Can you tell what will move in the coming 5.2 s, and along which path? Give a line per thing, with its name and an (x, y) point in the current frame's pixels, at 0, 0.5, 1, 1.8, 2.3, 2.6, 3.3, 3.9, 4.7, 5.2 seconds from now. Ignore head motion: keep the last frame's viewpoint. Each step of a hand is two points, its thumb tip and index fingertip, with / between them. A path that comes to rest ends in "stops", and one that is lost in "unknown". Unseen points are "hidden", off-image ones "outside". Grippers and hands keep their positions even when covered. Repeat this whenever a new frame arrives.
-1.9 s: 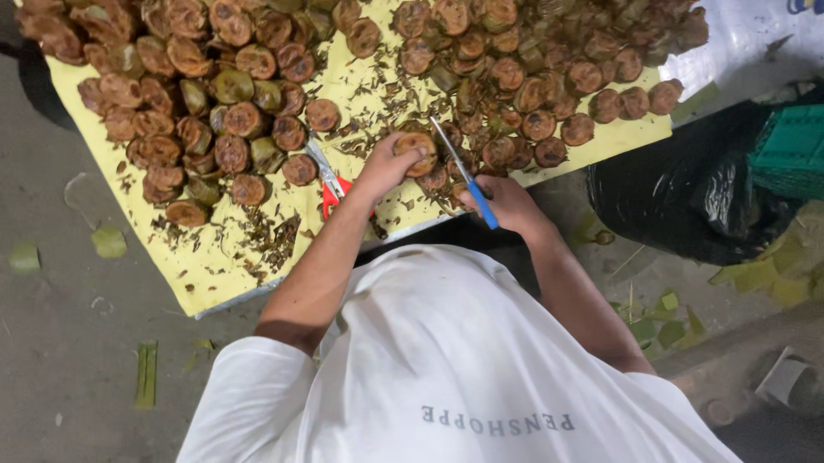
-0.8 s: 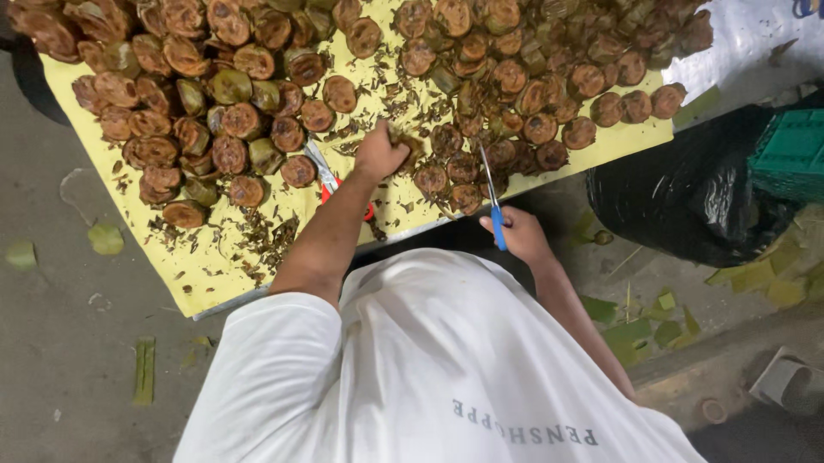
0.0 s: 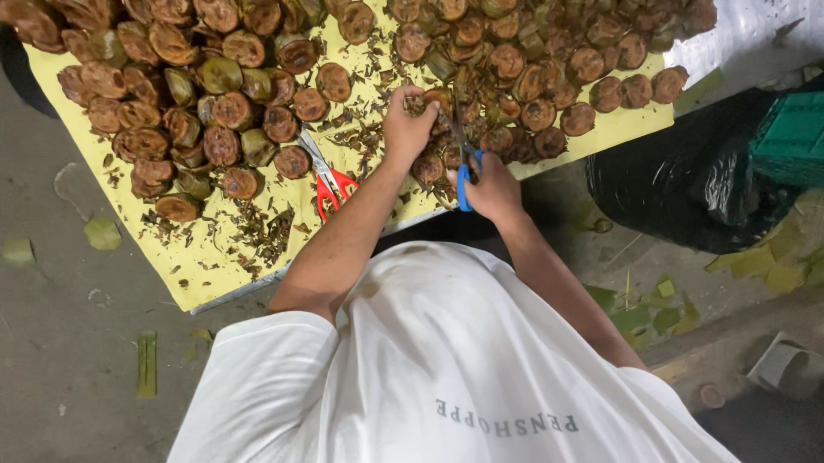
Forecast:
blue-handled scissors: (463, 154) (455, 157) (472, 129) (425, 170) (427, 178) (447, 174) (448, 164) (446, 173) (461, 145) (564, 197)
round brown leaf-wrapped cake: (435, 108) (411, 131) (419, 138) (396, 131) (402, 129) (402, 133) (408, 136) (409, 144) (382, 140) (294, 84)
left hand: (434, 106)/(418, 95) (412, 131)/(410, 110) (416, 146)/(421, 124) (366, 107)/(400, 112) (379, 109)/(402, 112) (406, 130)/(395, 117) (406, 140)/(408, 134) (409, 146)/(414, 136) (377, 133)/(387, 135) (447, 134)/(429, 111)
right hand: (449, 175)/(478, 171) (443, 167)/(459, 180) (448, 147)/(453, 154) (426, 186)/(433, 190) (424, 196)/(440, 196) (437, 190)/(455, 191) (442, 184)/(463, 195) (436, 186)/(459, 198) (460, 167)/(466, 169) (554, 207)/(546, 213)

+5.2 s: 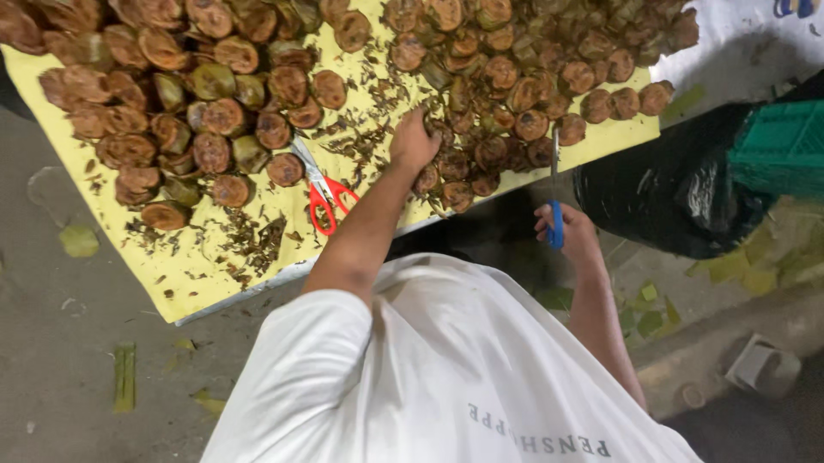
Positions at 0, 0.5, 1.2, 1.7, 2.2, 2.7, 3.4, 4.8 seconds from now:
blue-handled scissors: (556, 199) (505, 194) (467, 174) (458, 165) (476, 174) (471, 176) (466, 157) (444, 173)
round brown leaf-wrapped cake: (436, 131) (425, 137) (435, 93) (427, 95) (443, 87) (447, 94) (428, 111) (283, 79)
left hand: (441, 136)/(422, 113) (423, 147)/(413, 129) (441, 108)/(440, 60) (413, 87)/(421, 77) (427, 89)/(432, 55) (429, 77)/(444, 59) (417, 102)/(436, 95) (380, 121)/(375, 105)
right hand: (547, 209)/(539, 215) (498, 206)/(500, 214) (455, 184)/(461, 188) (452, 187)/(462, 192) (460, 182)/(466, 181) (461, 192)/(469, 199) (454, 169)/(466, 184) (435, 187)/(452, 192)

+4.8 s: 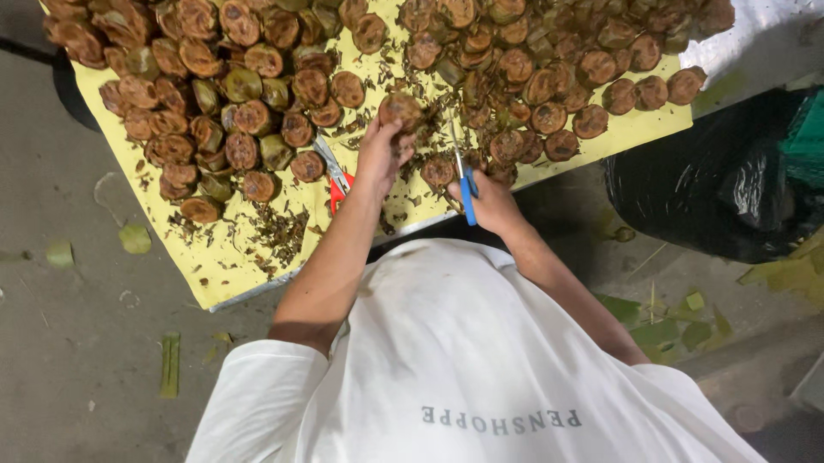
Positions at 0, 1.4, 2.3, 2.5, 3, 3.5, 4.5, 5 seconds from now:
blue-handled scissors: (462, 175) (462, 164) (476, 159) (449, 171) (459, 170) (465, 165) (454, 170) (538, 200)
round brown leaf-wrapped cake: (402, 114) (429, 129) (440, 120) (432, 127) (422, 128) (418, 136) (426, 132) (288, 142)
left hand: (399, 126)/(395, 110) (414, 140)/(410, 116) (423, 135)/(420, 101) (407, 113)/(430, 111) (419, 116)/(418, 115) (414, 124)/(415, 124) (430, 129)/(429, 130) (458, 161)/(450, 152)
right hand: (453, 189)/(470, 194) (450, 175)/(458, 189) (464, 172)/(479, 172) (442, 182)/(456, 186) (444, 186)/(465, 183) (453, 176)/(463, 190) (443, 180)/(446, 194) (529, 202)/(521, 219)

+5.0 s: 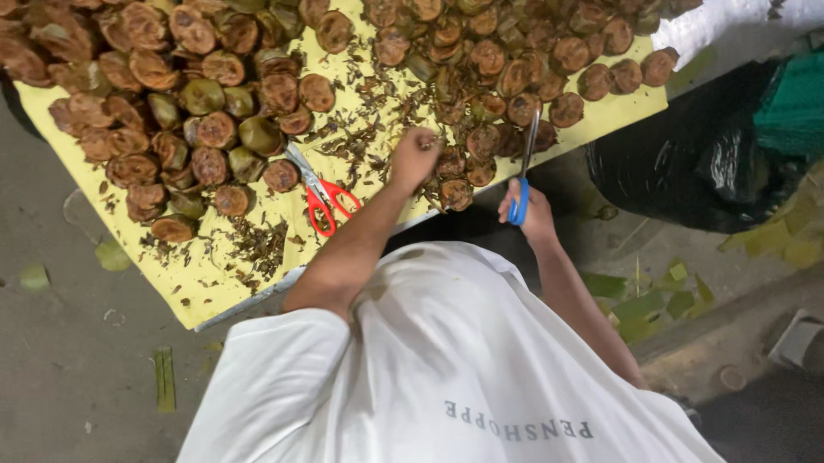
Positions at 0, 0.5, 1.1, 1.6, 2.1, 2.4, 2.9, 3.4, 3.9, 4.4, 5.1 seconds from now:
blue-handled scissors: (523, 180) (498, 198) (444, 177) (441, 157) (453, 164) (459, 142) (451, 151) (437, 167) (444, 158) (447, 162) (453, 166)
round brown leaf-wrapped cake: hidden (476, 136) (407, 137) (408, 133) (407, 143) (399, 131) (397, 107) (402, 120) (408, 121) (402, 131) (410, 140)
left hand: (439, 145)/(430, 136) (473, 139)/(466, 135) (404, 131)/(393, 117) (401, 131)/(400, 125) (398, 146)/(397, 147) (389, 131)/(391, 118) (393, 114)/(375, 101) (413, 124)/(386, 105) (408, 123)/(388, 111) (402, 131)/(390, 121) (413, 147)/(408, 134)
right hand: (514, 182)/(507, 200) (488, 206)/(491, 222) (433, 190)/(450, 198) (433, 174)/(453, 173) (447, 185)/(464, 181) (451, 163)/(470, 171) (439, 168)/(450, 175) (424, 184)/(452, 167) (431, 173)/(457, 170) (437, 178)/(459, 191) (448, 185)/(468, 190)

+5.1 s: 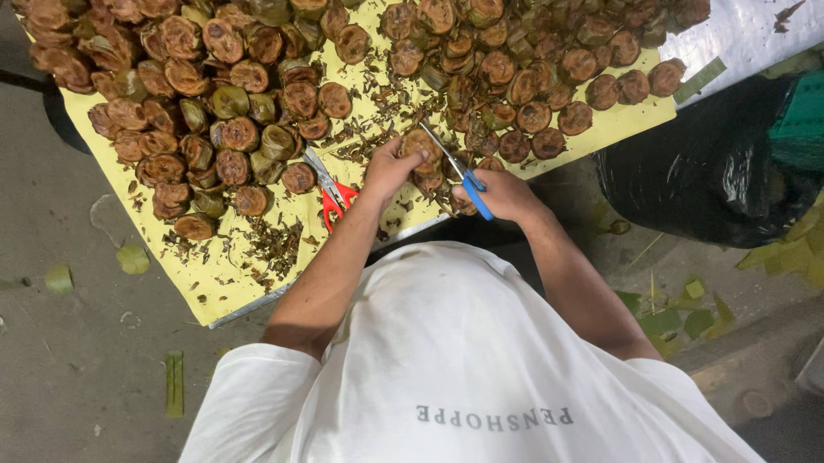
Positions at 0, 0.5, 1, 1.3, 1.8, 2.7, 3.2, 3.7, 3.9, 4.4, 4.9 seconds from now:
blue-handled scissors: (462, 175) (479, 179) (467, 172) (447, 173) (449, 179) (494, 230) (491, 217) (479, 218) (482, 209) (434, 193) (440, 202)
round brown leaf-wrapped cake: (421, 149) (429, 168) (433, 143) (437, 121) (415, 134) hidden hidden hidden hidden hidden hidden
round brown leaf-wrapped cake: (429, 180) (429, 180) (429, 180) (429, 180) (429, 180) (434, 199) (431, 192) (412, 180) (406, 163) (431, 159) (414, 163)
left hand: (424, 156)/(419, 144) (424, 175)/(425, 164) (389, 115)/(435, 110) (392, 100)/(430, 86) (408, 117)/(424, 116) (430, 198)/(439, 165) (416, 200)/(424, 175) (403, 177)/(402, 164) (397, 167)/(405, 150) (407, 157)/(416, 152) (400, 158)/(408, 157)
right hand: (456, 193)/(476, 198) (469, 198)/(489, 205) (454, 184)/(469, 184) (440, 201)/(456, 203) (446, 204)/(457, 203) (485, 240)/(486, 249) (482, 228)/(482, 235) (471, 230)/(473, 238) (472, 220)/(473, 231) (424, 211)/(438, 216) (430, 211)/(441, 234)

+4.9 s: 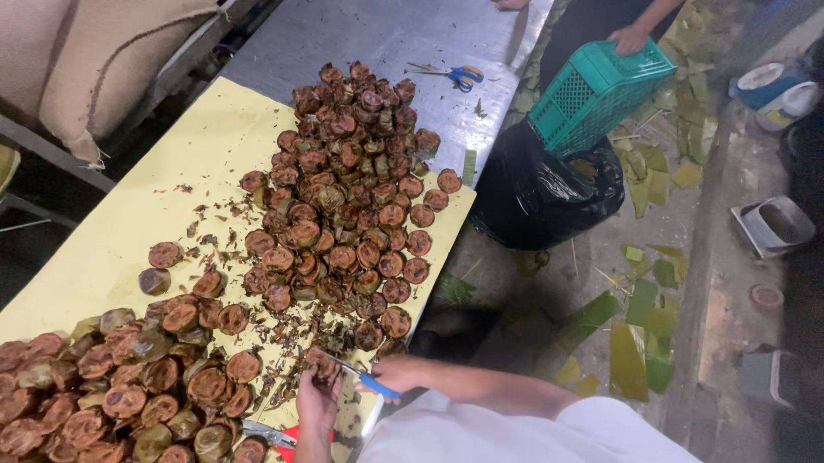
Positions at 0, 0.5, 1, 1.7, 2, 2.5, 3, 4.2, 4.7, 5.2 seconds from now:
blue-handled scissors: (360, 376) (347, 378) (365, 344) (352, 355) (367, 354) (359, 354) (351, 340) (351, 357) (349, 346) (378, 356)
round brown leaf-wrapped cake: (322, 364) (313, 366) (302, 333) (307, 348) (311, 355) (321, 356) (308, 350) (301, 333) (302, 333) (305, 344)
left hand: (315, 367)/(322, 359) (300, 371)/(305, 359) (310, 339)/(276, 333) (313, 359)/(288, 350) (305, 360)/(298, 358) (308, 361)/(308, 345) (288, 358)/(302, 343) (285, 344)/(281, 334) (286, 343)/(284, 332) (289, 337)/(285, 332)
right hand: (356, 391)/(385, 397) (348, 398)/(365, 386) (365, 365)/(372, 356) (349, 368)/(373, 374) (362, 365)/(383, 370) (359, 365)/(377, 367) (350, 357)/(368, 355) (355, 377)/(375, 366) (352, 368)/(373, 358) (385, 369)/(389, 363)

